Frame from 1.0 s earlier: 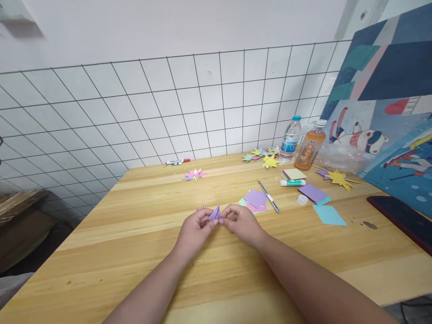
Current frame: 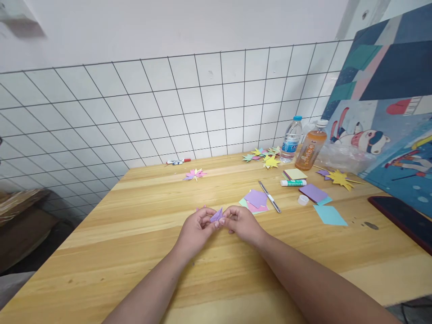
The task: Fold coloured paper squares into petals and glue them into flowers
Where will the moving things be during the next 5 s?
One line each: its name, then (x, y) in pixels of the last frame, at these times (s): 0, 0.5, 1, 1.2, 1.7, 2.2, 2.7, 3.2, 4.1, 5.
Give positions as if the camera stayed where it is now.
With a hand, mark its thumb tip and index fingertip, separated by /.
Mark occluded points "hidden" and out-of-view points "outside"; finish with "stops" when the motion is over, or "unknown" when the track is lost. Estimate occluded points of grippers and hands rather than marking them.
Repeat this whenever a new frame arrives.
purple folded paper petal: (217, 216) (216, 221) (216, 217) (221, 223) (221, 225) (222, 227) (218, 221) (216, 220) (218, 223) (217, 224)
left hand: (223, 222)/(219, 218) (219, 225)/(218, 210) (220, 218)/(216, 220) (222, 222)/(220, 222) (222, 223)/(222, 226) (223, 225)/(227, 227) (220, 221)/(217, 219) (217, 215)/(217, 216) (222, 218)/(220, 222) (224, 227)/(222, 225)
right hand: (219, 221)/(224, 221) (222, 221)/(221, 219) (219, 225)/(220, 220) (221, 221)/(218, 217) (224, 213)/(223, 216) (221, 223)/(221, 217) (226, 219)/(224, 215) (232, 217)/(217, 213) (226, 218)/(221, 208) (225, 223)/(220, 222)

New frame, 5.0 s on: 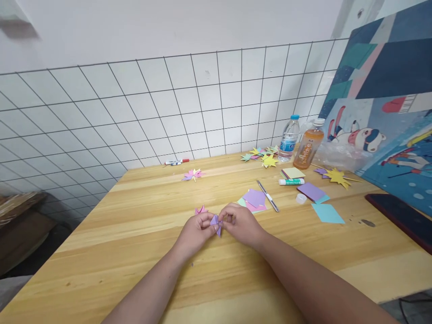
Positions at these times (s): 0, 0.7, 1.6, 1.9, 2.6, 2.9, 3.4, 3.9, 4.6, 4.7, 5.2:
purple folded paper petal: (216, 224) (216, 224) (212, 217) (213, 216) (220, 208) stops
pink folded paper petal: (200, 211) (200, 211) (200, 211) (201, 211) (201, 211) (205, 215) (201, 227) (230, 235) (227, 231) stops
green and white glue stick: (292, 181) (292, 181) (292, 181) (292, 181) (292, 181) (292, 181) (286, 180) (291, 201) (246, 228) (243, 227) (237, 227)
left hand: (223, 227)/(221, 225) (220, 222)/(217, 210) (211, 218)/(207, 203) (214, 217)/(207, 203) (192, 221)/(203, 215) (196, 235)/(203, 217) (201, 250)/(208, 229) (231, 266)/(237, 241) stops
right hand: (224, 223)/(219, 222) (218, 221)/(220, 223) (218, 216)/(221, 221) (220, 217)/(221, 221) (234, 203)/(233, 196) (281, 184)/(272, 174) (296, 178)/(287, 179) (300, 191)/(287, 192) (239, 224)/(242, 230) (235, 224)/(240, 229) (229, 224)/(235, 229)

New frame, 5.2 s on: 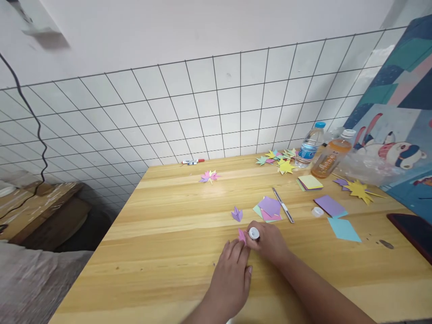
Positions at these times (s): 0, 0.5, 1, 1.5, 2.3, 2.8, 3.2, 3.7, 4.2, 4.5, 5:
green and white glue stick: (253, 234) (261, 220) (248, 241) (250, 257) (252, 263) (264, 270) (270, 282) (259, 263) (250, 250) (254, 251) (260, 239)
left hand: (247, 268)/(253, 246) (249, 266)/(254, 248) (243, 251)/(240, 231) (248, 260)/(249, 248) (257, 266)/(248, 254) (272, 284)/(271, 259) (271, 286)/(279, 267) (265, 272)/(261, 255) (250, 253)/(248, 241) (247, 249)/(250, 240) (256, 280)/(255, 250)
right hand: (246, 231)/(251, 236) (259, 215)/(259, 216) (255, 245)/(251, 238) (267, 259)/(254, 278) (262, 249)/(255, 286) (266, 244)/(263, 285) (267, 243)/(264, 285) (265, 243)/(253, 278) (263, 250)/(247, 253) (258, 258)/(251, 241) (255, 240)/(254, 238)

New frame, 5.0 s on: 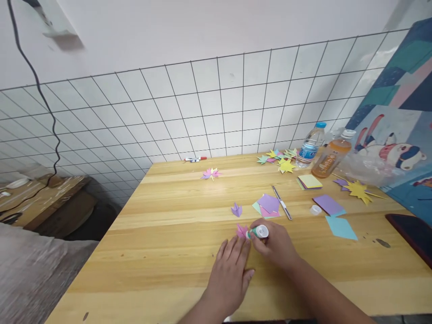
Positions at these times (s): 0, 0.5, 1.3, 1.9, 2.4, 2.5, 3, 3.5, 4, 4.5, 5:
green and white glue stick: (257, 232) (251, 229) (260, 220) (248, 229) (247, 232) (248, 233) (248, 226) (245, 224) (262, 221) (291, 207) (298, 206)
left hand: (252, 271)/(252, 244) (254, 272)/(251, 241) (243, 260)/(248, 241) (230, 256)/(241, 238) (232, 256)/(241, 238) (233, 255)/(241, 239) (235, 253)/(242, 238) (233, 254)/(243, 236) (232, 252)/(241, 240) stops
right hand: (253, 233)/(252, 232) (248, 232)/(249, 233) (255, 221)/(256, 221) (243, 231)/(245, 231) (243, 233)/(245, 234) (243, 235)/(246, 236) (244, 228)/(245, 228) (239, 226)/(241, 226) (265, 227)/(261, 216) (288, 213)/(287, 204) (296, 209)/(296, 201)

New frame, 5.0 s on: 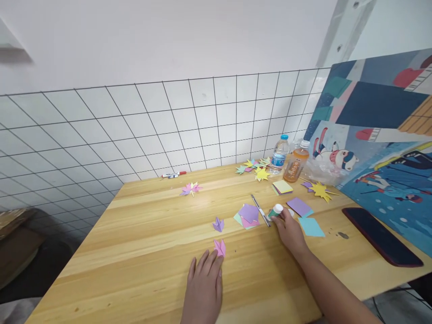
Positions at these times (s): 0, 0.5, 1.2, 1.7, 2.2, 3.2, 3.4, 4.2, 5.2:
purple folded paper petal: (219, 225) (219, 225) (221, 227) (225, 248) (225, 248) (223, 249) stops
right hand: (274, 216)/(274, 208) (275, 218)/(279, 201) (228, 227)/(227, 229) (233, 240)/(231, 246) (230, 240)/(228, 238) (225, 244)/(227, 248) (225, 245)/(227, 249) (224, 245)/(229, 244) (222, 243)/(226, 239)

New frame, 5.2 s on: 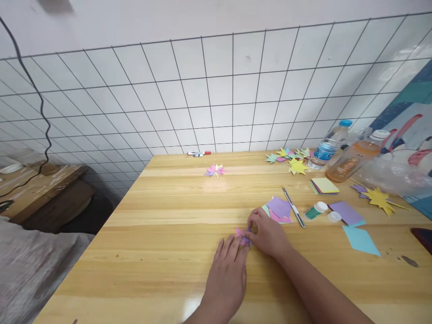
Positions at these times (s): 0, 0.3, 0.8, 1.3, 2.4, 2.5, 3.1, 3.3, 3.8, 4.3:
purple folded paper petal: (246, 239) (246, 240) (247, 238) (249, 248) (249, 253) (250, 251) (249, 250) (249, 251) (245, 248) (219, 212)
pink folded paper petal: (239, 235) (238, 234) (238, 234) (241, 245) (242, 248) (242, 247) (242, 244) (242, 246) (238, 245) (211, 208)
left hand: (240, 263)/(250, 243) (240, 263)/(250, 244) (239, 261)/(249, 245) (233, 258)/(233, 243) (246, 253)/(244, 256) (245, 253)/(243, 254) (245, 251)/(245, 249) (246, 252)/(246, 249) (243, 248)/(241, 247) (210, 208)/(200, 199)
right hand: (245, 231)/(250, 228) (245, 230)/(249, 225) (247, 226)/(248, 222) (259, 242)/(252, 241) (255, 258)/(252, 251) (254, 257)/(251, 251) (255, 254)/(249, 246) (255, 251)/(253, 250) (258, 254)/(253, 235) (294, 233)/(286, 224)

